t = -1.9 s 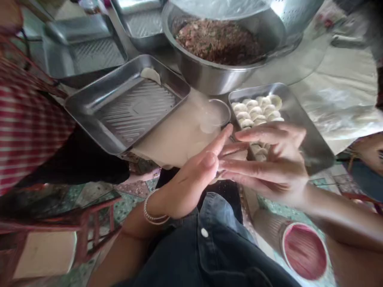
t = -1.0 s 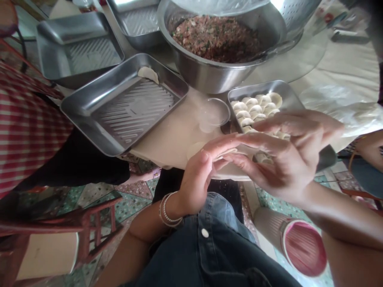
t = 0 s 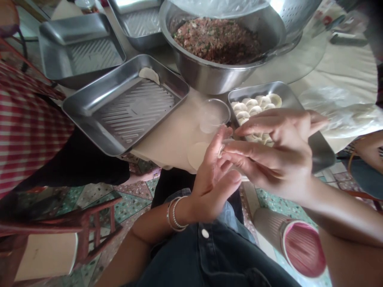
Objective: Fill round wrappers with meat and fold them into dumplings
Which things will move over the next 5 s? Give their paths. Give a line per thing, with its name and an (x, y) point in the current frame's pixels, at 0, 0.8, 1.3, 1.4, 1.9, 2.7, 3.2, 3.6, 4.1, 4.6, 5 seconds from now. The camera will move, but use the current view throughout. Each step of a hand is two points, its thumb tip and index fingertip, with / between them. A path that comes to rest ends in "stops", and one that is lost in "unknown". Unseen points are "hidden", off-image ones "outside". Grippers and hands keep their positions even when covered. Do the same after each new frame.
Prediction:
meat dumpling: (223, 148) (222, 161) (229, 155) (238, 154) (232, 159) (221, 156) (220, 149) (229, 160) (228, 158) (221, 165) (223, 164)
left hand: (239, 174)/(225, 127) (242, 167)/(246, 136) (229, 152)/(236, 144) (230, 149)/(238, 141) (226, 154)/(232, 155) (211, 145)/(222, 146) (209, 146)/(219, 128) (230, 170)/(235, 138) (227, 165)/(230, 140) (230, 164)/(233, 157) (227, 160)/(234, 156)
right hand: (230, 155)/(226, 152) (227, 170)/(217, 154) unknown

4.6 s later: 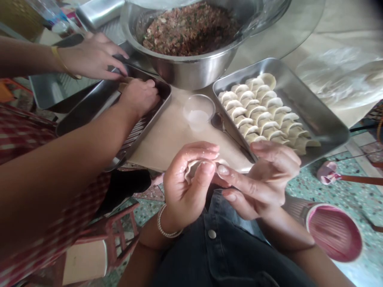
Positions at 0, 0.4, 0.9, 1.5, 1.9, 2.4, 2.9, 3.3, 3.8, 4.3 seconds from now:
meat dumpling: (203, 168) (206, 167) (207, 166) (201, 159) (203, 162) (206, 157) (208, 164) (212, 173) (224, 190) (228, 189)
left hand: (210, 166)/(214, 158) (208, 162)/(215, 157) (208, 165)/(214, 154) (197, 161)/(204, 154) (204, 163)/(212, 156) (190, 161)/(200, 131) (200, 144)/(223, 134) (211, 154)/(228, 146) (220, 159)/(251, 177) (223, 165)/(236, 167)
right hand: (228, 192)/(218, 169) (229, 179)/(224, 169) (226, 170)/(226, 166) (194, 206)/(223, 148) (208, 188)/(219, 138) (215, 160)/(211, 147) (204, 178)/(205, 153) (221, 187)/(226, 165) (232, 193)/(226, 191) (225, 200)/(208, 199)

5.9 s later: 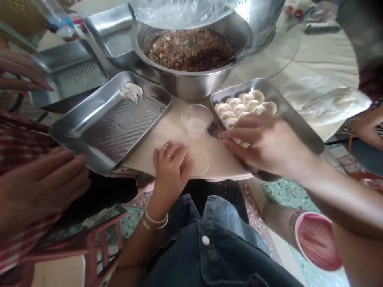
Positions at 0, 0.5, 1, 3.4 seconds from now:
round dumpling wrapper: (198, 161) (198, 161) (191, 164) (215, 174)
long metal spoon: (243, 53) (243, 53) (243, 53) (241, 26)
left hand: (191, 160)/(190, 149) (185, 162)/(186, 155) (188, 165)/(185, 152) (199, 163)/(226, 152)
right hand: (227, 140)/(229, 140) (199, 161)/(195, 151) (196, 154)/(198, 155) outside/(263, 1)

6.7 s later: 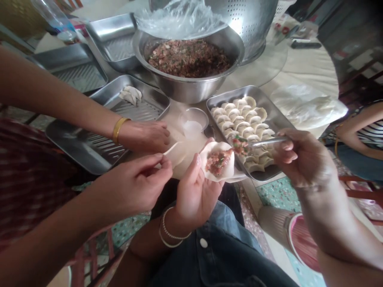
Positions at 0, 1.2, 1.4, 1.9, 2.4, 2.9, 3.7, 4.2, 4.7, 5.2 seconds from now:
round dumpling wrapper: (218, 161) (192, 175) (180, 169) (182, 157) (186, 163) (185, 159) (177, 160) (180, 165) (197, 172) (205, 180)
long metal spoon: (263, 143) (233, 57) (233, 57) (233, 57) (233, 57) (233, 57) (233, 57) hidden hidden hidden
left hand: (183, 153)/(202, 137) (173, 164)/(193, 157) (160, 162)/(177, 152) (161, 151)/(181, 138) (165, 153)/(188, 143) (162, 151)/(188, 136) (146, 153)/(180, 137) (146, 156)/(188, 142) (162, 156)/(203, 154) (172, 158)/(212, 156)
right hand: (284, 131)/(284, 137) (193, 140)/(190, 125) (189, 144)/(185, 120) (214, 214)/(197, 182) (207, 153)/(191, 128) (202, 182)/(185, 145) (191, 177)/(175, 136) (205, 235)/(192, 204) (226, 241)/(222, 212) (230, 199)/(226, 207)

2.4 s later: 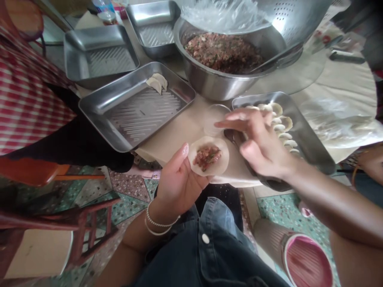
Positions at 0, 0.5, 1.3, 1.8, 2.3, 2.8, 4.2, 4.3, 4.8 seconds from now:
round dumpling wrapper: (208, 156) (208, 152) (202, 152) (206, 156) (222, 166) (227, 175) (236, 157) (236, 154) (233, 163)
left hand: (189, 143)/(214, 137) (187, 140)/(215, 130) (172, 139)/(209, 130) (174, 141)/(219, 135) (188, 144)/(231, 149) (196, 149)/(238, 154) (205, 144)/(242, 133) (207, 149)/(244, 135) (216, 152)/(243, 140)
right hand: (241, 148)/(220, 122) (237, 174)/(215, 137) (227, 167)/(206, 128) (219, 228)/(211, 196) (239, 239)/(238, 210) (251, 199)/(246, 205) (247, 162)/(248, 159) (244, 160)/(244, 157) (239, 163)/(243, 152)

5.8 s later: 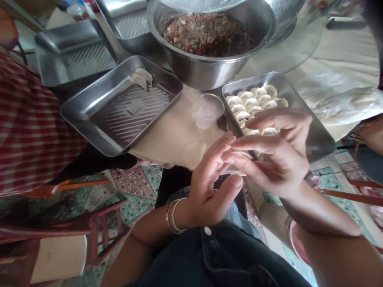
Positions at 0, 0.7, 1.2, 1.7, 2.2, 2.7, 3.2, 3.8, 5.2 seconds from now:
round dumpling wrapper: (230, 159) (217, 168) (226, 153) (224, 160) (220, 165) (220, 158) (222, 158) (219, 170) hidden
left hand: (237, 176)/(234, 138) (242, 174)/(247, 150) (213, 152)/(219, 146) (215, 158)/(219, 155) (214, 155)/(219, 132) (218, 155)/(225, 158) (215, 162)/(220, 135) (218, 146)/(244, 150) (188, 137)/(203, 131)
right hand: (229, 153)/(227, 145) (223, 167)/(218, 167) (225, 195)/(223, 145) (219, 184)/(229, 135) (216, 195)/(211, 150) (209, 202)/(234, 144) (229, 166)/(228, 152) (227, 176)/(230, 170) (311, 108)/(305, 112)

